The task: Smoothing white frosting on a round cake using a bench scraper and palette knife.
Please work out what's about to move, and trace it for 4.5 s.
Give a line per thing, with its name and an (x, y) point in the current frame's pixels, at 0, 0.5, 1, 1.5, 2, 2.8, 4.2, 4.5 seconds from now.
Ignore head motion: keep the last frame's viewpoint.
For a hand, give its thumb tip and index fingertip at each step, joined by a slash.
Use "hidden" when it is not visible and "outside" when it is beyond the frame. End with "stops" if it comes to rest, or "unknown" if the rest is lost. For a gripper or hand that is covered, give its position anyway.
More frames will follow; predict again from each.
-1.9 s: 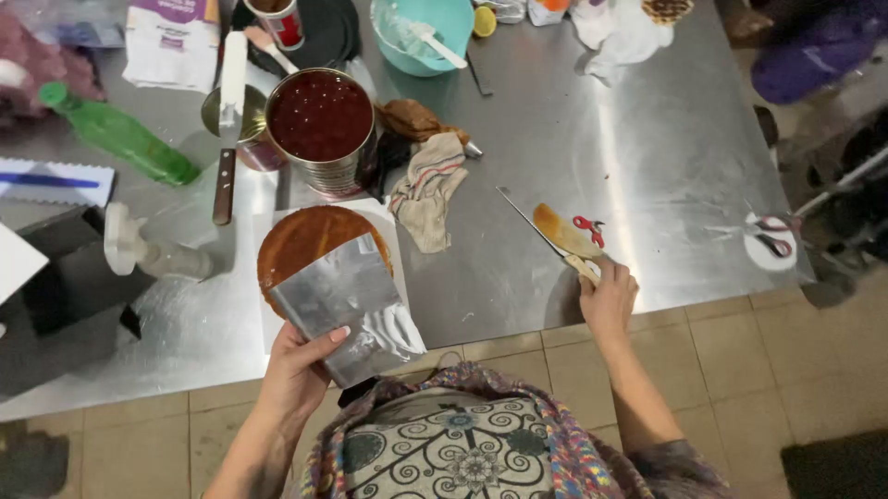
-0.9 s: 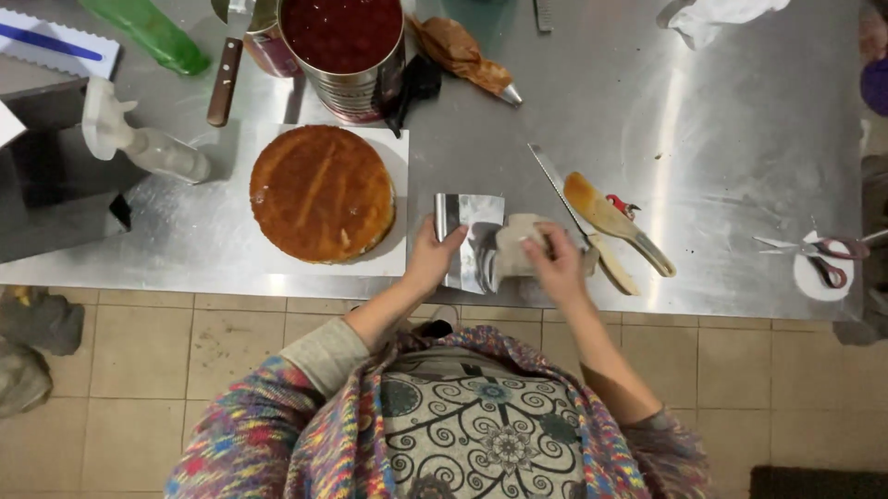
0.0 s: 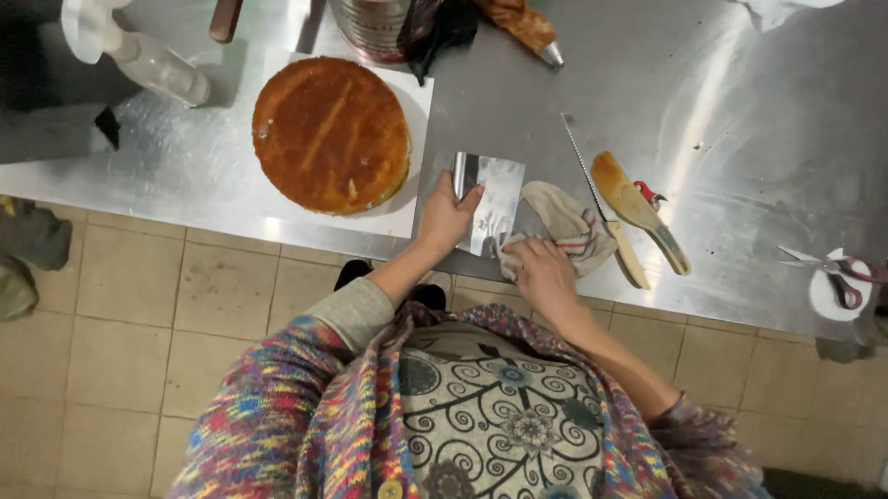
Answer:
metal bench scraper: (490, 201) (491, 194) (460, 192) (470, 210) (480, 212) stops
stained yellowish plastic spatula: (635, 209) (635, 209) (609, 191) (600, 202) (524, 236) (481, 262) (505, 247) (493, 257)
left hand: (481, 188)/(459, 188) (482, 183)/(458, 185) (448, 177)/(437, 182) (461, 193)/(449, 187) (475, 200)/(447, 159) (475, 199)/(458, 164) stops
right hand: (517, 269)/(509, 252) (515, 273)/(505, 258) (613, 227)/(629, 211) (617, 241)/(624, 224) (536, 266)/(543, 261) (511, 278)/(525, 271) (523, 276)/(536, 270) (524, 270)/(538, 266)

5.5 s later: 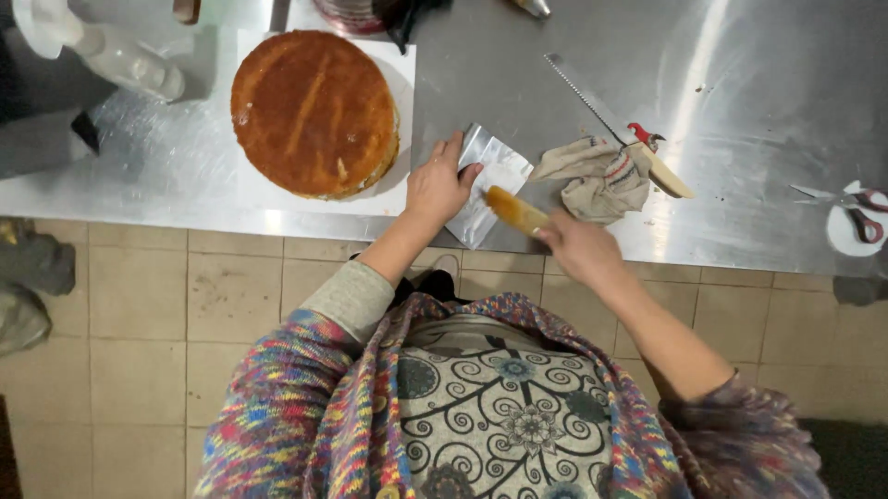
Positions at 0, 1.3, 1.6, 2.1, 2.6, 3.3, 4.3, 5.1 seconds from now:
metal bench scraper: (493, 177) (489, 186) (494, 180) (492, 177) (480, 179) (486, 217) (491, 197) (488, 179)
beige striped cloth: (598, 179) (598, 179) (598, 179) (598, 179) (598, 179) (598, 179) (586, 183) (551, 202)
stained yellowish plastic spatula: (519, 213) (532, 201) (509, 219) (489, 252) (532, 210) (590, 199) (678, 129) (678, 129)
left hand: (480, 167)/(457, 132) (479, 169)/(459, 134) (481, 168)/(462, 132) (482, 164)/(460, 129) (473, 164)/(451, 130) (461, 249)/(466, 240) (480, 176)/(467, 173) (477, 162)/(445, 136)
right hand: (557, 219)/(569, 216) (535, 235)/(547, 231) (540, 233)/(557, 233) (525, 258)/(533, 247) (548, 237)/(558, 224) (597, 221)/(602, 227) (576, 191)/(579, 159) (504, 198)/(515, 186)

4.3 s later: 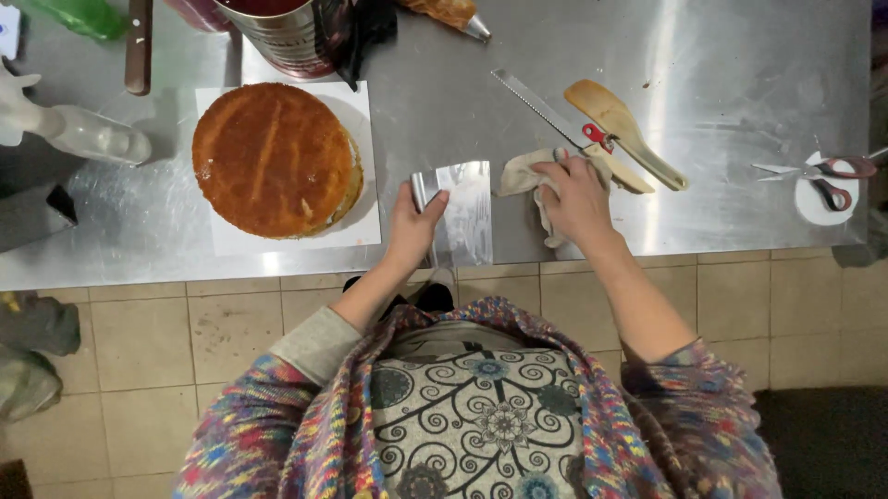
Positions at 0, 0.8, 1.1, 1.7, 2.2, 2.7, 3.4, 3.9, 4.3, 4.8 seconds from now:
metal bench scraper: (459, 212) (453, 195) (452, 205) (447, 200) (445, 200) (445, 192) (428, 243) (111, 391) (116, 423) (96, 269)
beige striped cloth: (544, 187) (515, 211) (512, 167) (510, 154) (510, 188) (521, 161) (544, 180) stops
left hand: (444, 194)/(433, 192) (440, 181)/(405, 161) (445, 184)/(408, 162) (442, 179)/(406, 162) (442, 177)/(406, 156) (429, 171)/(395, 152) (372, 250)/(337, 224) outside outside outside
right hand: (542, 194)/(539, 163) (472, 211)/(482, 198) (472, 142)/(483, 138) (472, 125)/(480, 121) (471, 161)/(480, 158) (480, 154)/(490, 143) (475, 265)/(460, 233) (213, 389)/(205, 374) (162, 409)/(140, 360) (136, 335)/(118, 297)

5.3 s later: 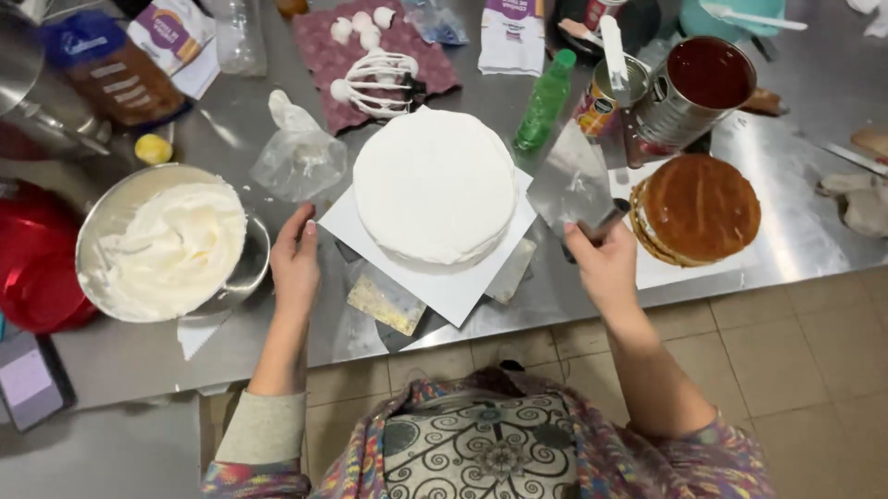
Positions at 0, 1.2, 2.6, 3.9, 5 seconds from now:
metal bench scraper: (574, 189) (522, 179) (564, 227) (510, 199) (562, 240)
white frosted cake on a square board: (434, 191) (423, 189) (462, 228) (403, 206) (464, 224)
left hand: (310, 226)/(305, 207) (350, 312)/(343, 288) (352, 167)/(356, 153) (384, 375)/(405, 350) (347, 199)/(348, 180)
right hand: (569, 227)/(574, 220) (519, 224)/(538, 233) (555, 281)/(572, 290) (499, 252)/(512, 255) (551, 292)/(566, 302)

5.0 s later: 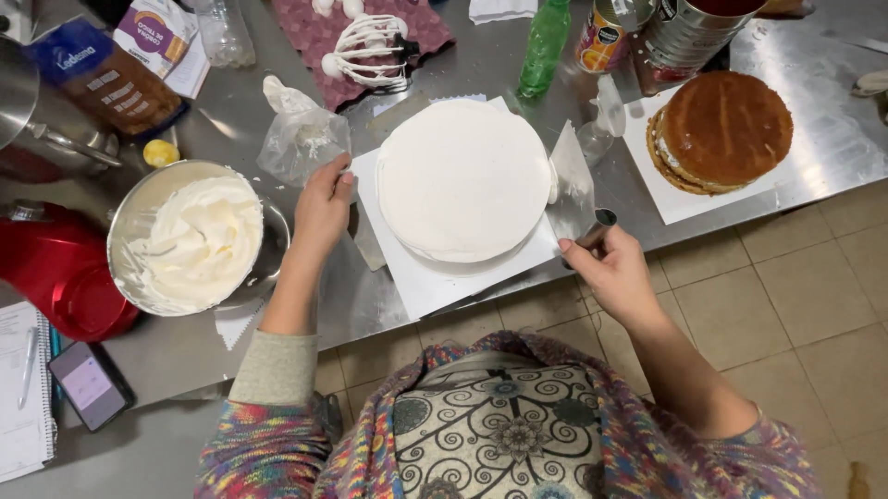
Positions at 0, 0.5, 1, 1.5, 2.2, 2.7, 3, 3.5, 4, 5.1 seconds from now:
metal bench scraper: (572, 187) (580, 180) (541, 170) (533, 181) (606, 232) (644, 207) (431, 281) (134, 396) (128, 416) (738, 276)
white frosted cake on a square board: (463, 184) (473, 166) (438, 151) (423, 174) (458, 191) (430, 193) (401, 197) stops
left hand: (344, 175)/(343, 156) (363, 221)/(355, 219) (462, 327)/(458, 314) (338, 280)/(346, 270) (336, 249)/(334, 231) (341, 281)/(346, 263) (307, 313)/(316, 292) (218, 375)/(237, 356) (175, 405)/(193, 387) (386, 290)/(400, 272)
right hand: (565, 243)/(582, 251) (567, 238)/(585, 247) (536, 223)/(552, 228) (533, 236)/(550, 242) (593, 293)/(593, 289) (659, 270)/(657, 234) (606, 262)/(607, 237) (332, 352)/(276, 322) (272, 392)/(213, 379) (868, 258)/(858, 223)

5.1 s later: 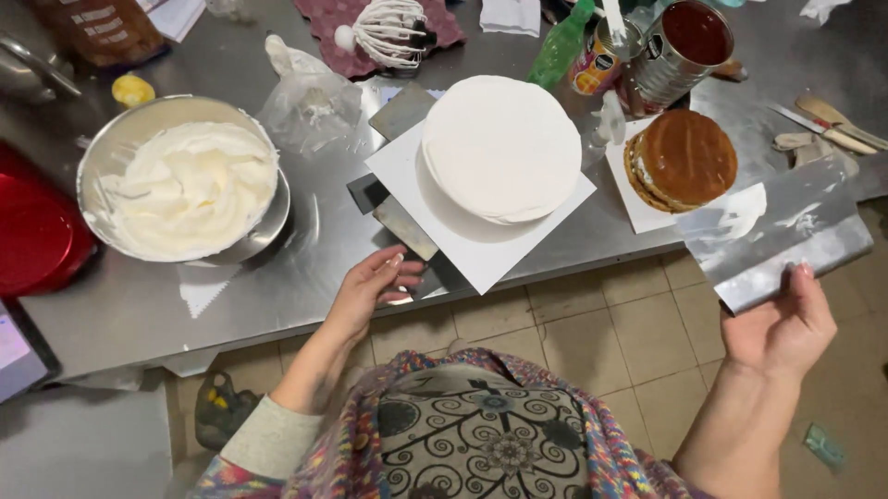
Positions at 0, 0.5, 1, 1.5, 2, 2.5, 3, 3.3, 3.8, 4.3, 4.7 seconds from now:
metal bench scraper: (774, 233) (698, 211) (654, 206) (607, 254) (634, 224) (610, 238) (610, 238) (610, 238) (610, 238) hidden hidden
white frosted cake on a square board: (501, 154) (459, 165) (465, 146) (507, 147) (537, 151) (532, 142) (509, 162) stops
palette knife with wooden handle: (620, 49) (620, 49) (620, 49) (620, 49) (620, 49) (617, 36) (478, 119) (328, 208) (445, 259) (370, 152) (418, 176)
left hand: (396, 259)/(407, 246) (390, 272)/(400, 274) (434, 281)/(444, 268) (418, 280)/(429, 266) (391, 273)/(396, 261) (413, 287)/(410, 264) (376, 299)/(383, 280) (347, 306)/(356, 288) (337, 309)/(350, 294) (357, 325)/(371, 311) (364, 327)/(377, 313)
right hand: (802, 269)/(796, 244) (822, 231)/(787, 181) (784, 240)/(757, 210) (627, 266)/(623, 259) (626, 229)/(635, 219) (621, 73)/(647, 60) unknown

